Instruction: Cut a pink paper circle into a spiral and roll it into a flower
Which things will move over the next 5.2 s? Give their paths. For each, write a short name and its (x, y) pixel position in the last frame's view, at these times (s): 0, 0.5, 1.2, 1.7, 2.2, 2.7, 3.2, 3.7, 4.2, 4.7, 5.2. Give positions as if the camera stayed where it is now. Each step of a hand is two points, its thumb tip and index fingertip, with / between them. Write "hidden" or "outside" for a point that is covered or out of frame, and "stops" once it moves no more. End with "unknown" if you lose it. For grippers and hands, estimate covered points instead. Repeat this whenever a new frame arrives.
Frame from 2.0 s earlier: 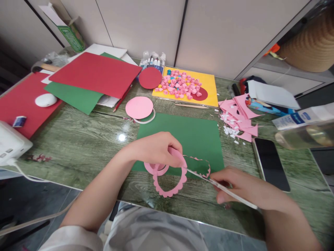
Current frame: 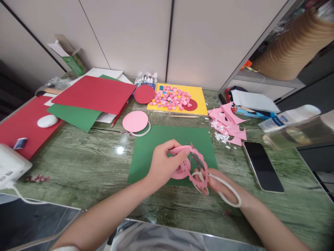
pink scalloped paper spiral: (186, 162) (185, 163) (185, 163) (184, 163) (184, 164) (178, 165) (169, 167) (165, 169) (170, 166) (168, 163) (163, 165)
white-handled scissors: (206, 174) (205, 174) (206, 174) (205, 174) (205, 173) (206, 175) (206, 176) (205, 177) (206, 177) (207, 177) (207, 183)
left hand: (189, 149)/(181, 158) (188, 149)/(181, 158) (188, 149)/(179, 157) (187, 149)/(179, 157) (187, 149)/(180, 156) (185, 150)/(178, 156) (181, 154)/(172, 159) (178, 157)/(170, 161) (181, 155)/(173, 161) (176, 152)/(173, 157) (175, 157)/(171, 162)
right hand: (210, 179)/(205, 191) (209, 179)/(205, 190) (207, 179)/(207, 189) (203, 178)/(204, 189) (202, 178)/(204, 189) (204, 180)/(208, 189) (204, 185)/(215, 188) (203, 189)/(216, 190) (203, 186)/(215, 189) (203, 187)/(215, 190) (202, 196)/(218, 195)

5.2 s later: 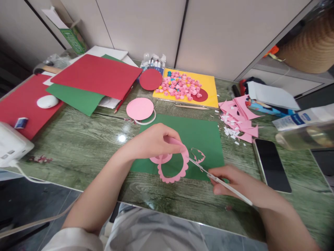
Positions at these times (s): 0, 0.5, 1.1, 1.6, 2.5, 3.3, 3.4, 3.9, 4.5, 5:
pink scalloped paper spiral: (169, 156) (176, 154) (175, 157) (176, 152) (192, 155) (196, 158) (196, 157) (194, 157) (193, 155) (192, 153)
white-handled scissors: (214, 178) (213, 182) (212, 185) (212, 182) (217, 170) (214, 167) (214, 167) (215, 166) stops
left hand: (184, 149)/(178, 154) (179, 158)/(176, 164) (179, 163)/(176, 167) (181, 159)/(176, 164) (197, 140)/(192, 146) (200, 142)/(192, 148) (200, 143)/(192, 149) (199, 141)/(192, 147) (198, 142)/(191, 147) (195, 140)/(189, 145)
right hand: (209, 190)/(224, 191) (208, 197)/(226, 196) (208, 198)/(226, 198) (208, 195)/(225, 195) (227, 178)/(218, 187) (217, 173)/(213, 184) (217, 173)/(211, 183) (215, 171)/(215, 183) (217, 172)/(217, 182) (218, 173)/(221, 182)

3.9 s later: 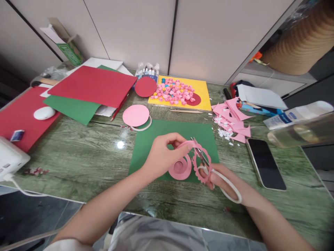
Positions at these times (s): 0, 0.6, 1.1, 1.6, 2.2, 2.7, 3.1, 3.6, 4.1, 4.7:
pink scalloped paper spiral: (188, 160) (187, 159) (186, 157) (178, 153) (169, 158) (169, 161) (166, 164) (174, 154) (173, 159) (174, 160)
white-handled scissors: (209, 168) (209, 168) (210, 167) (210, 167) (210, 172) (212, 176) (212, 180) (213, 185) (212, 188) (211, 176)
left hand: (192, 145)/(186, 151) (191, 146)/(186, 150) (188, 144)/(183, 149) (184, 139)/(177, 144) (181, 144)/(171, 149) (182, 151)/(174, 155) (178, 155)/(171, 157) (177, 161)/(171, 164) (176, 168)/(169, 171) (185, 152)/(177, 156)
right hand: (209, 174)/(210, 185) (210, 174)/(212, 184) (211, 175)/(216, 184) (213, 176)/(217, 183) (214, 187)/(223, 187) (215, 190)/(221, 190) (211, 195)/(222, 193) (210, 202)/(225, 197) (210, 206)/(225, 198) (215, 192)/(219, 192)

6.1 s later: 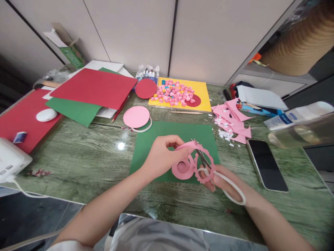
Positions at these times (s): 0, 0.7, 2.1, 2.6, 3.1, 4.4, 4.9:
pink scalloped paper spiral: (190, 161) (188, 160) (170, 164) (170, 166) (170, 170) (175, 163) (182, 160)
white-handled scissors: (210, 170) (209, 170) (213, 176) (212, 179) (212, 185) (213, 190) (213, 174)
left hand: (193, 149)/(184, 155) (193, 147)/(182, 154) (179, 149)/(171, 156) (178, 154)/(174, 159) (173, 163)/(173, 167) (175, 170)/(170, 175) (188, 148)/(176, 154)
right hand: (213, 176)/(210, 186) (212, 178)/(211, 188) (214, 190)/(223, 190) (212, 192)/(220, 192) (207, 201)/(225, 197) (212, 209)/(227, 203) (221, 187)/(220, 188)

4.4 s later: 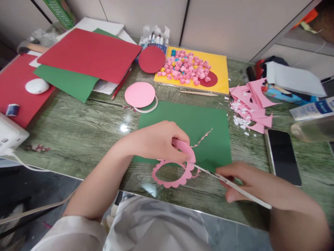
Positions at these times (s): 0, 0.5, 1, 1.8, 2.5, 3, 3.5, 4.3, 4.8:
pink scalloped paper spiral: (184, 149) (194, 146) (201, 148) (204, 150) (202, 144) (202, 145) (193, 141) (181, 148) (180, 152)
white-handled scissors: (222, 179) (227, 164) (226, 161) (225, 161) (226, 159) (225, 158) (225, 159) (226, 167) (228, 173)
left hand: (184, 156)/(178, 161) (204, 132)/(187, 139) (208, 135)/(198, 142) (208, 135)/(196, 143) (203, 133)/(194, 140) (205, 129)/(188, 138) (201, 125)/(184, 135) (197, 133)/(177, 139) (196, 141)/(180, 146)
right hand: (220, 198)/(236, 193) (240, 180)/(232, 179) (234, 170)/(226, 179) (231, 170)/(222, 178) (235, 169)/(227, 178) (234, 170)/(228, 178) (231, 171)/(228, 177) (229, 185)/(233, 185) (225, 193)/(235, 190)

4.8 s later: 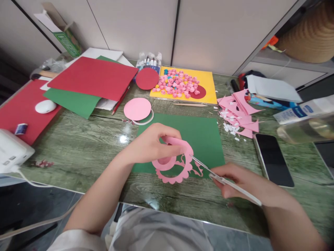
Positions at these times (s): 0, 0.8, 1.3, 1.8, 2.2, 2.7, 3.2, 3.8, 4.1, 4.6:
pink scalloped paper spiral: (173, 160) (170, 165) (170, 164) (184, 154) (192, 159) (195, 157) (194, 157) (192, 156) (190, 155) (184, 156)
white-handled scissors: (219, 178) (218, 183) (217, 181) (217, 169) (216, 168) (215, 167) (214, 167) (212, 167) (212, 167) (215, 168)
left hand: (185, 150)/(172, 155) (179, 155)/(167, 157) (182, 155)/(171, 159) (192, 141)/(178, 148) (195, 141)/(180, 150) (196, 142)/(181, 151) (195, 141)/(183, 151) (195, 141)/(185, 152) (194, 140)/(184, 151) (193, 141)/(179, 149)
right hand: (216, 197)/(228, 194) (214, 200)/(230, 195) (213, 198)/(226, 193) (225, 180)/(220, 185) (224, 173)/(217, 186) (221, 173)/(215, 186) (219, 174)/(211, 184) (218, 175)/(214, 186) (219, 177)/(214, 185) (221, 180)/(219, 183)

